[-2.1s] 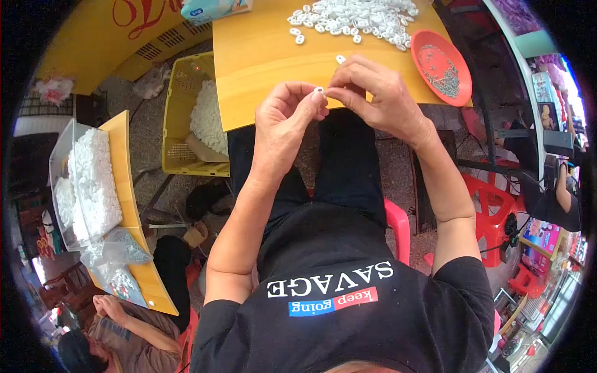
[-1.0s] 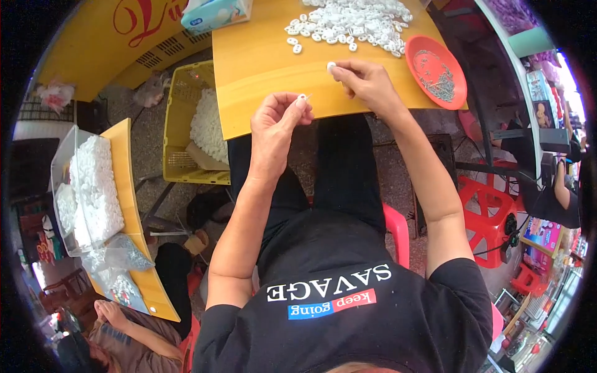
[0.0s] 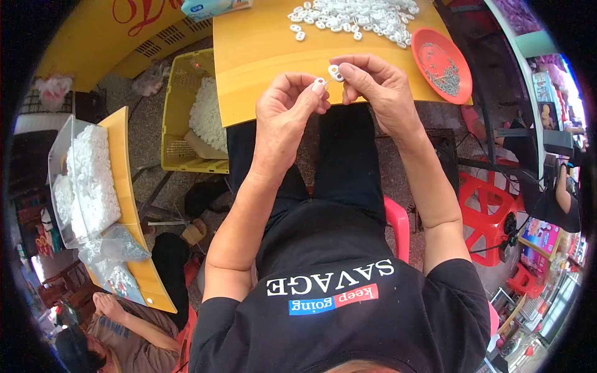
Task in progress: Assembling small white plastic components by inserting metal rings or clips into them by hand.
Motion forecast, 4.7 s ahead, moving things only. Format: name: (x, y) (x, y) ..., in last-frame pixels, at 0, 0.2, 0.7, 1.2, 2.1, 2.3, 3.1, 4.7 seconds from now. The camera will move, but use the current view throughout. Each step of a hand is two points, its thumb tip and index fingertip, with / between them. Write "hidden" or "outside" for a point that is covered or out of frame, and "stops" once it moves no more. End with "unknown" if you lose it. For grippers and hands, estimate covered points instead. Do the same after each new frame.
small white plastic insert with metal clip: (320, 82) (320, 82) (318, 81) (317, 81) (314, 81) (315, 82) (308, 93) hidden
white oval two-hole plastic shell: (336, 73) (334, 74) (334, 74) (334, 75) (328, 79) (327, 80) (315, 91) hidden
right hand: (345, 69)/(332, 65) (345, 70)/(333, 65) (344, 71)/(332, 65) (343, 73)/(331, 64) (333, 79)/(324, 71) (334, 81)/(324, 72) (325, 92)/(313, 64) (342, 40)/(344, 36)

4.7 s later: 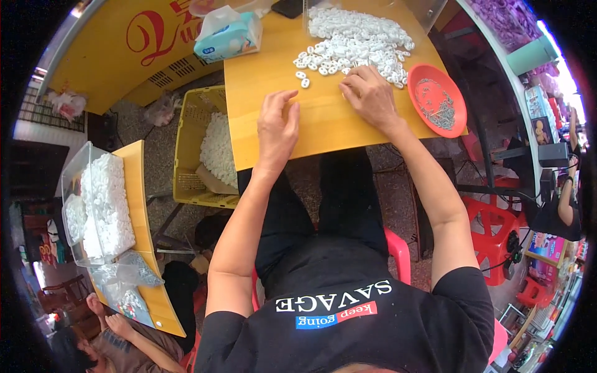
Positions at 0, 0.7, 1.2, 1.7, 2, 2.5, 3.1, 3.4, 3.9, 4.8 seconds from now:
white oval two-hole plastic shell: (305, 83) (305, 83) (305, 83) (305, 83) (305, 83) (305, 83) (300, 90) (291, 101) (291, 101) hidden
left hand: (295, 106)/(294, 95) (299, 106)/(298, 96) (301, 106)/(300, 97) (299, 107)/(299, 97) (306, 95)/(305, 83) (301, 102)/(301, 96) (297, 97)/(291, 91) (301, 96)/(298, 92) (289, 83)/(292, 79) (308, 85)/(321, 74)
right hand: (344, 84)/(346, 80) (311, 80)/(307, 70) (333, 82)/(332, 77) (373, 91)/(366, 84) (370, 93)/(365, 90) (365, 92)/(363, 90) stops

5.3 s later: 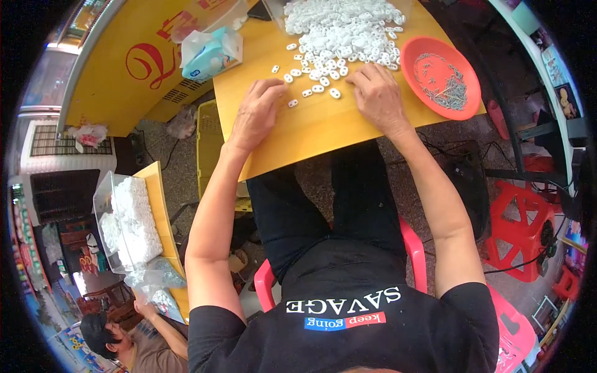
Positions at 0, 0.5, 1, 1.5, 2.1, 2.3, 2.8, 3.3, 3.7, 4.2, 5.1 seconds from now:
left hand: (276, 100)/(286, 88) (277, 93)/(287, 84) (304, 98)/(308, 89) (313, 87)/(310, 82) (276, 103)/(280, 86) (274, 100)/(276, 84) (298, 84)/(301, 71) (321, 83)/(317, 77) (320, 84)/(319, 77) (280, 74)/(280, 70) (337, 99)/(338, 84)

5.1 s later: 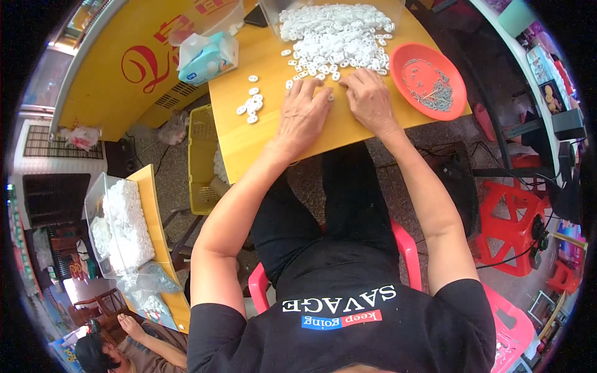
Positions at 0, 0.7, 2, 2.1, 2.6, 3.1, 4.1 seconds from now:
white oval two-hole plastic shell: (330, 97) (330, 97) (330, 97) (330, 97) (288, 120) hidden hidden
small white two-hole plastic insert: (287, 106) (287, 106) (287, 106) (287, 106) (287, 106) (316, 99) (316, 100)
left hand: (330, 103)/(331, 88) (335, 105)/(338, 82) (279, 141)/(283, 133) (275, 138)/(278, 129) (277, 126)/(282, 116) (310, 100)/(311, 95) (314, 76)/(311, 71)

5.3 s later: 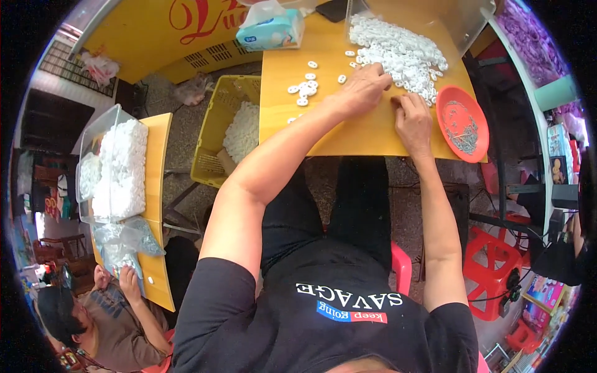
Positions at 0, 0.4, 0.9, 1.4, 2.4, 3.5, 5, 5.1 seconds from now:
left hand: (380, 86)/(385, 85) (337, 69)/(339, 66) (321, 84)/(318, 68) (339, 106)/(317, 60) (334, 82)/(340, 71) (360, 85)/(371, 82) (350, 92)/(349, 88) (349, 93)/(348, 90)

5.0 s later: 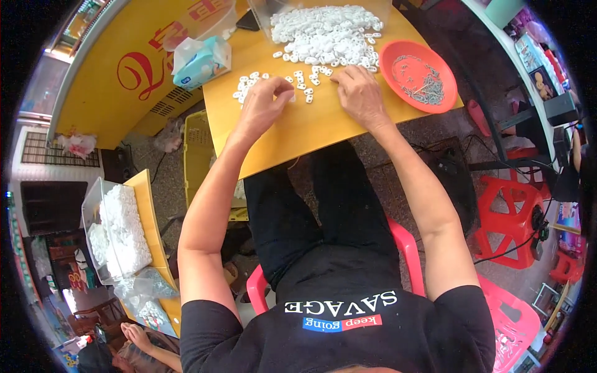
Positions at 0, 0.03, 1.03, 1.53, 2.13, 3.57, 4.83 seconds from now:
left hand: (289, 92)/(288, 88) (289, 94)/(288, 90) (277, 89)/(270, 71) (305, 88)/(312, 74) (306, 82)/(309, 74) (298, 124)/(299, 118) (321, 119)/(325, 117)
right hand: (341, 84)/(336, 79) (341, 84)/(336, 79) (342, 85)/(338, 79) (344, 83)/(335, 71) (342, 82)/(334, 71) (337, 78)/(341, 77) (327, 114)/(322, 110)

